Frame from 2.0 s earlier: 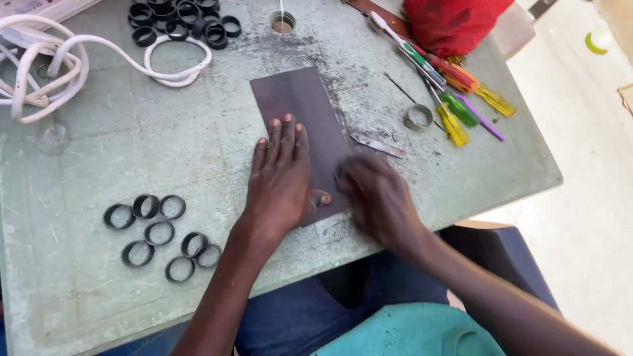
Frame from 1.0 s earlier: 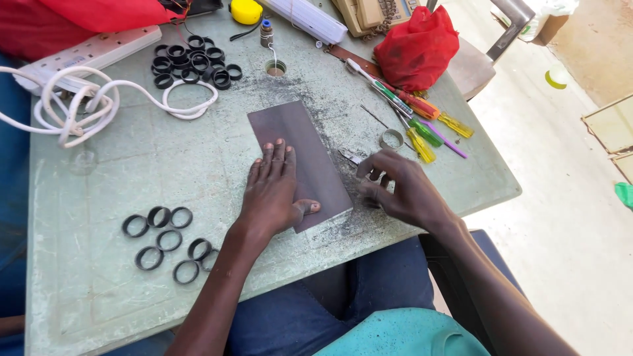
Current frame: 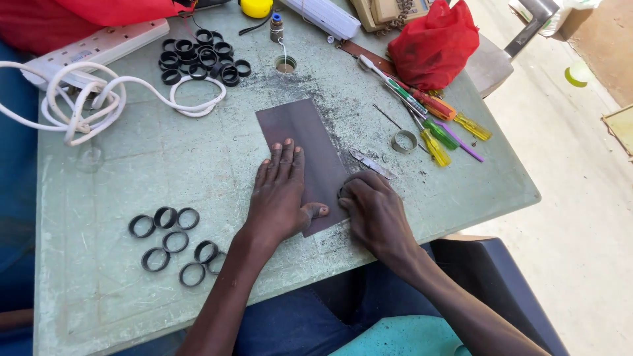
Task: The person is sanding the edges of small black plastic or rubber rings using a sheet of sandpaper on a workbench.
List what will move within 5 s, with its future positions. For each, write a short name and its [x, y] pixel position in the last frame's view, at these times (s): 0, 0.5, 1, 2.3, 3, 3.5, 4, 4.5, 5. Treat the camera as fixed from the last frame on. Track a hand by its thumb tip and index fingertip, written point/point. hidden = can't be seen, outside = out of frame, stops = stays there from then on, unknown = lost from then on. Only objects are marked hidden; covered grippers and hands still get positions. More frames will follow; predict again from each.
small black plastic ring: [344, 193] [328, 177] hidden [340, 193] [344, 206] [343, 207] [316, 153] hidden hidden
right hand: [340, 199]/[344, 203] [323, 181]/[331, 177] [302, 138]/[303, 137] [331, 198]/[334, 198] [346, 210]/[346, 217] [344, 214]/[342, 218] [321, 159]/[322, 164] [306, 122]/[301, 127] [302, 104]/[296, 105]

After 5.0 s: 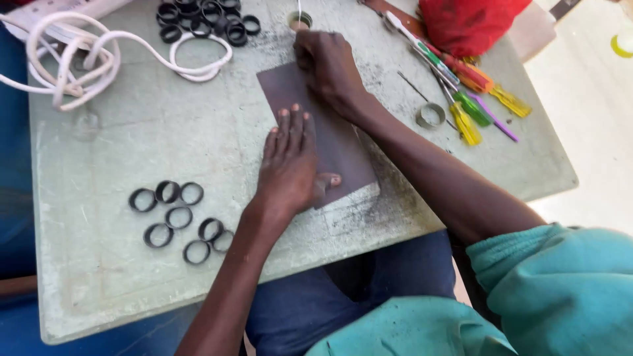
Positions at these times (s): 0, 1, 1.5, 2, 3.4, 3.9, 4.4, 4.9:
small black plastic ring: hidden hidden [347, 154] [359, 175] [342, 113] [349, 155] [358, 172] [344, 147]
right hand: [316, 66]/[309, 66] [339, 104]/[333, 105] [364, 173]/[358, 168] [366, 179]/[362, 185] [369, 70]/[366, 67] [342, 162]/[354, 161] [353, 184]/[359, 175] [349, 155]/[343, 153]

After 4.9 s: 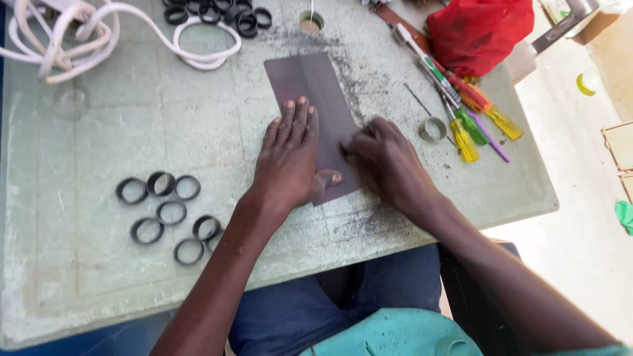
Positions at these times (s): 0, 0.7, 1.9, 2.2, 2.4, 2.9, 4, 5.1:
small black plastic ring: [346, 150] [353, 175] [343, 86] [351, 132] [356, 161] hidden hidden [357, 127]
right hand: [352, 159]/[346, 156] [358, 182]/[356, 177] [369, 97]/[366, 35] [320, 86]/[321, 85] [350, 164]/[351, 173] [337, 105]/[339, 93] [317, 66]/[320, 67] [373, 146]/[360, 111]

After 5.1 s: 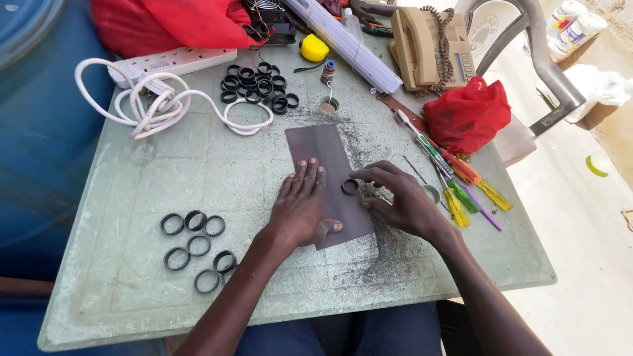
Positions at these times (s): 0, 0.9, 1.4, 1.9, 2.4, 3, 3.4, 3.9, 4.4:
small black plastic ring: [350, 186] [338, 189] hidden hidden hidden hidden [384, 173] [390, 177] [391, 183]
small silver metal blade: [402, 215] [402, 215] [402, 215] [402, 215] [402, 215] [402, 215] [396, 209] [393, 206] [438, 171]
left hand: [345, 226]/[320, 172] [345, 229]/[322, 175] [346, 228]/[324, 172] [347, 226]/[324, 169] [349, 229]/[327, 175] [405, 203]/[400, 158] [386, 185]/[393, 155] [393, 190]/[390, 161] [392, 194]/[398, 165]
right hand: [363, 203]/[354, 174] [340, 190]/[337, 195] [330, 160]/[329, 163] [326, 130]/[326, 135] [331, 136]/[334, 140] [394, 170]/[390, 165] [398, 210]/[402, 201] [400, 215]/[398, 210] [436, 175]/[422, 176]

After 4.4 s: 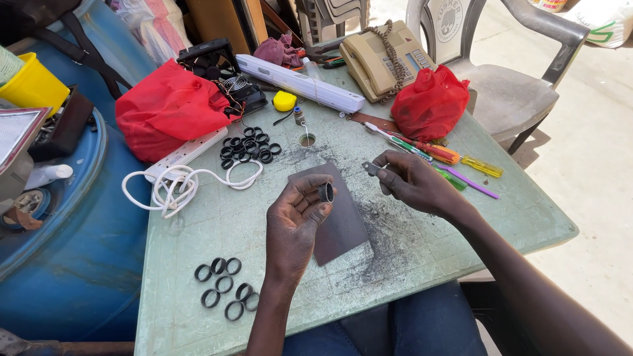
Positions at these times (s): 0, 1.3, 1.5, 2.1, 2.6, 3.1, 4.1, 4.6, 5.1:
small black plastic ring: [326, 192] [342, 197] [345, 200] [346, 205] [342, 200] [345, 206] [348, 206] [337, 204] [352, 205]
small silver metal blade: [372, 168] [357, 196] [353, 204] [357, 199] [349, 204] [352, 203] [354, 205] [353, 197] [358, 204]
left hand: [328, 201]/[326, 177] [335, 198]/[341, 184] [347, 201]/[347, 185] [330, 193]/[353, 212] [334, 193]/[342, 188] [335, 194]/[349, 201] [335, 192]/[355, 200] [324, 192]/[340, 194] [345, 197]/[353, 200]
right hand: [380, 171]/[372, 175] [360, 199]/[362, 205] [355, 205]/[355, 213] [352, 191]/[357, 198] [351, 204]/[350, 212] [351, 195]/[355, 201] [353, 203]/[354, 208] [357, 195]/[360, 201] [353, 202]/[357, 207]

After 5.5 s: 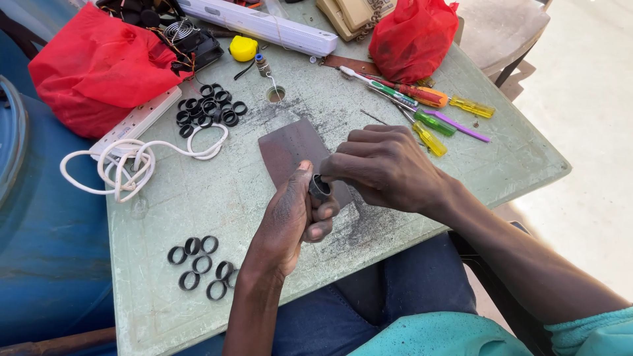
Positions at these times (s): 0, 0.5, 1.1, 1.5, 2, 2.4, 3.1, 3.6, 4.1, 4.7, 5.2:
small black plastic ring: [320, 187] [311, 173] [316, 197] [319, 186] [318, 174] [317, 164] [318, 160] [329, 168] [326, 165] [327, 161] [326, 168]
small silver metal blade: [330, 172] [328, 174] [326, 187] [325, 195] [332, 137] [323, 144] [334, 161] [336, 174] [338, 170] [333, 171] [333, 174]
left hand: [305, 158]/[336, 189] [290, 154]/[323, 176] [302, 168]/[322, 206] [291, 153]/[317, 201] [317, 154]/[307, 183] [339, 175]/[314, 143] [325, 169]/[314, 145] [335, 169]/[333, 148] [334, 169]/[334, 157] [324, 163]/[328, 146] [313, 154]/[332, 159]
right hand: [329, 167]/[331, 177] [333, 170]/[335, 178] [327, 178]/[314, 181] [328, 190]/[327, 199] [336, 141]/[333, 152] [328, 150]/[328, 163] [342, 158]/[347, 179] [334, 168]/[333, 183] [333, 154]/[337, 170] [337, 165]/[342, 187] [335, 159]/[340, 178]

